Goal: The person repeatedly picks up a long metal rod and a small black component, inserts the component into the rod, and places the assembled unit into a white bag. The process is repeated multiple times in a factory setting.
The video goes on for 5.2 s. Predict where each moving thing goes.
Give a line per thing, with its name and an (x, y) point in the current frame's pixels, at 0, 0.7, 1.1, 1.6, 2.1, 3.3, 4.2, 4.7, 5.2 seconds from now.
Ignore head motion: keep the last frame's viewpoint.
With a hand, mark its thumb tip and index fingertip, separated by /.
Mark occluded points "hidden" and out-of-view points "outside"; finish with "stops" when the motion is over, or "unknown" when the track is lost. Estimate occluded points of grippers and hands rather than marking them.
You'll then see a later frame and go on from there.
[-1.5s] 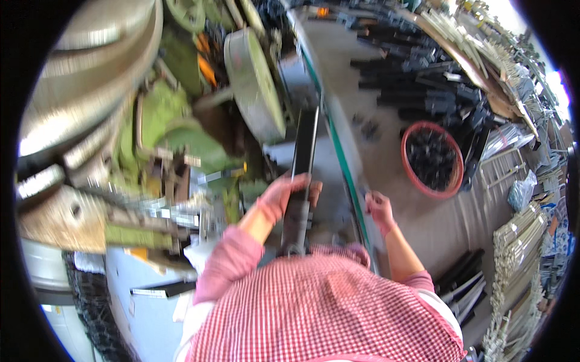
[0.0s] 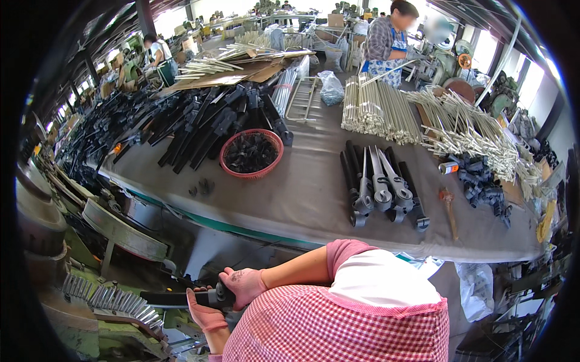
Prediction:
black rod with grey joint: (192, 298) (185, 346) (169, 352) (166, 356) (176, 354) (189, 338) outside outside outside
left hand: (186, 288)/(196, 291) (197, 361)/(191, 357) (186, 356)/(178, 345) (178, 355)/(179, 343) (168, 356)/(178, 354) outside/(192, 361) outside (281, 353)/(283, 350) (277, 342)/(277, 340)
right hand: (238, 308)/(227, 280) (186, 340)/(188, 336) (177, 338)/(184, 334) (187, 350)/(184, 341) (202, 345)/(190, 328) (196, 331)/(192, 323) outside outside outside

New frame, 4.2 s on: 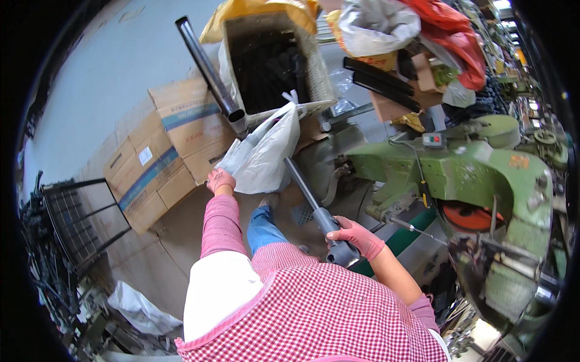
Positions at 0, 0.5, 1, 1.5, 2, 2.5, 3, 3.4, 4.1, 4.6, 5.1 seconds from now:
black rod with grey joint: (319, 213) (279, 184) (273, 155) (273, 155) hidden hidden hidden hidden hidden hidden hidden
black rod with grey joint: hidden hidden hidden hidden hidden outside outside (412, 328) (417, 268) (434, 299) (431, 315)
small black component: hidden hidden hidden hidden hidden hidden hidden hidden (413, 269) (399, 309) (405, 311)
white bag: (263, 154) (261, 147) (265, 148) (270, 147) (297, 144) (307, 142) stops
left hand: (227, 177)/(219, 172) (280, 200)/(280, 202) (294, 209)/(293, 207) (244, 172)/(228, 174) (242, 158)/(247, 165) (343, 207)/(335, 206) (367, 245)/(361, 241) (417, 300)/(410, 301) (422, 262)/(417, 267) (450, 288)/(435, 293) (446, 304)/(429, 308)
right hand: (330, 235)/(325, 224) (309, 202)/(297, 208) (288, 190)/(289, 186) (332, 246)/(333, 242) (347, 277)/(346, 276) (352, 335)/(350, 342) (324, 360)/outside (399, 325)/(405, 322) (410, 268)/(411, 269) (397, 316)/(396, 309) (406, 321)/(402, 313)

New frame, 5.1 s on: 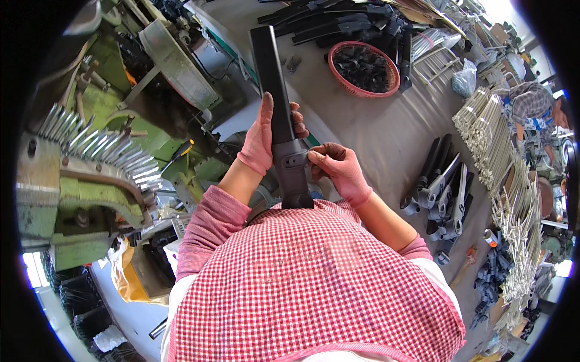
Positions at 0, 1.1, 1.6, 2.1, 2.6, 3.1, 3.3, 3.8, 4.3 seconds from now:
black rod with grey joint: (282, 125) (152, 212) (161, 217) (147, 216) (158, 208) (156, 213) (152, 212) (161, 212) (271, 211)
left hand: (265, 93)/(293, 107) (167, 223)/(162, 213) (152, 218)/(159, 214) (151, 212)/(162, 207) (150, 196)/(154, 194) (154, 204)/(158, 197) (150, 206)/(155, 201) (127, 207)/(137, 208) (229, 226)/(214, 213)
right hand: (314, 152)/(309, 153) (164, 204)/(170, 204) (171, 223)/(175, 207) (178, 224)/(175, 207) (185, 221)/(187, 199) (189, 221)/(189, 200) (185, 224)/(186, 200) (175, 214)/(191, 192) (285, 235)/(292, 230)

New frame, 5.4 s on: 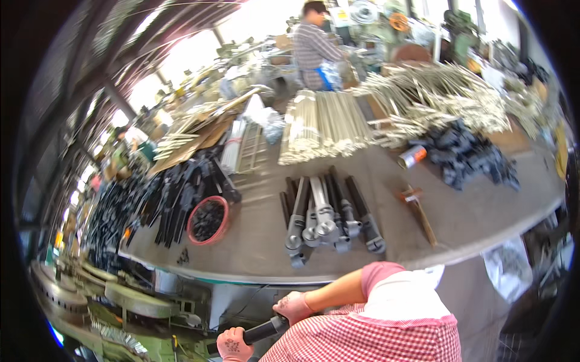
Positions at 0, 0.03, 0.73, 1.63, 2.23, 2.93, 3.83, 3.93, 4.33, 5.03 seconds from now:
black rod with grey joint: (258, 332) (257, 332) (261, 339) outside hidden hidden hidden hidden hidden hidden
black rod with grey joint: (364, 213) (364, 213) (364, 213) (364, 213) (364, 213) (364, 213) (367, 210) (361, 211) (327, 212) (305, 207)
bunch of black rods with grey joints: (317, 215) (317, 215) (317, 215) (317, 215) (317, 215) (317, 215) (336, 220) (330, 220) (290, 214) (257, 211)
left hand: (245, 342)/(238, 335) (245, 340)/(239, 334) (236, 358)/(227, 350) outside outside outside (254, 288)/(258, 287) (264, 266)/(271, 269) (273, 241)/(277, 250) (238, 276)/(245, 277)
right hand: (293, 331)/(286, 313) (291, 331)/(283, 313) (302, 331)/(293, 310) (282, 327)/(282, 322) (271, 341)/(276, 336) (298, 324)/(305, 317) (368, 223)/(379, 217) (359, 224)/(374, 216) (320, 221)/(336, 212) (306, 205)/(310, 210)

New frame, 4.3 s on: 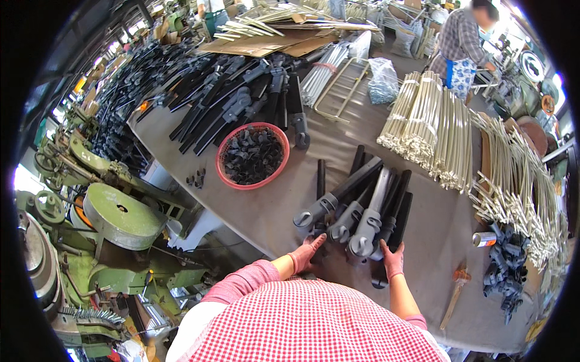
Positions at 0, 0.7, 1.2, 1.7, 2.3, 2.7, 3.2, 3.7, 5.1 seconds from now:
black rod with grey joint: (394, 237) (377, 215) (211, 254) (182, 262) (177, 255) (171, 268) (167, 297) (146, 316) (140, 314)
small black component: hidden hidden hidden (207, 185) (209, 226) (181, 282) (169, 298) hidden hidden
bunch of black rods with grey joints: (355, 208) (314, 185) stops
left hand: (324, 235)/(317, 237) (262, 255)/(268, 254) (200, 248)/(215, 244) (182, 260)/(188, 259) (165, 240)/(173, 243) (163, 260)/(168, 258) (148, 287)/(148, 290) (155, 331)/(149, 328) (146, 326)/(147, 320)
right hand: (382, 241)/(398, 238) (378, 211)/(376, 215) (220, 268)/(223, 264) (207, 191)/(210, 187) (212, 226)/(213, 229) (185, 277)/(188, 274) (177, 314)/(172, 293) (143, 323)/(142, 318) (142, 320)/(148, 318)

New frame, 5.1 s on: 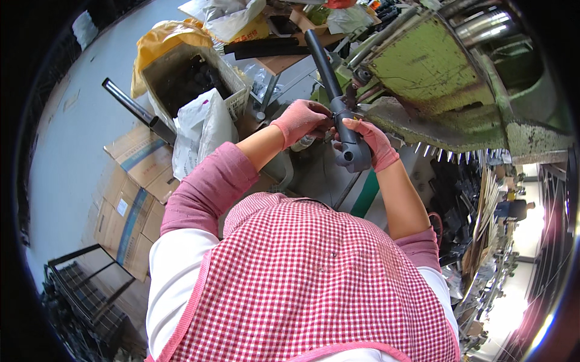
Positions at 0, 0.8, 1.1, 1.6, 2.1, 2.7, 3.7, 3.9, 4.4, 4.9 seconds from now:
black rod with grey joint: (337, 104) (310, 95) (309, 94) (304, 89) (341, 145) (334, 212) (286, 206) (276, 211) (271, 219) (313, 239)
left hand: (329, 116)/(331, 116) (303, 84)/(298, 90) (303, 79)/(303, 84) (296, 71)/(296, 75) (279, 120)/(280, 133) (338, 202)/(335, 204) (271, 170)/(269, 179) (251, 165)/(250, 173) (217, 165)/(219, 172) (285, 242)/(299, 220)
right hand: (347, 120)/(337, 123) (315, 136)/(334, 126) (308, 132)/(328, 127) (304, 128)/(324, 117) (335, 144)/(334, 151) (331, 252)/(346, 236) (310, 248)/(326, 217) (313, 253)/(325, 227) (311, 262)/(322, 235) (340, 269)/(348, 245)

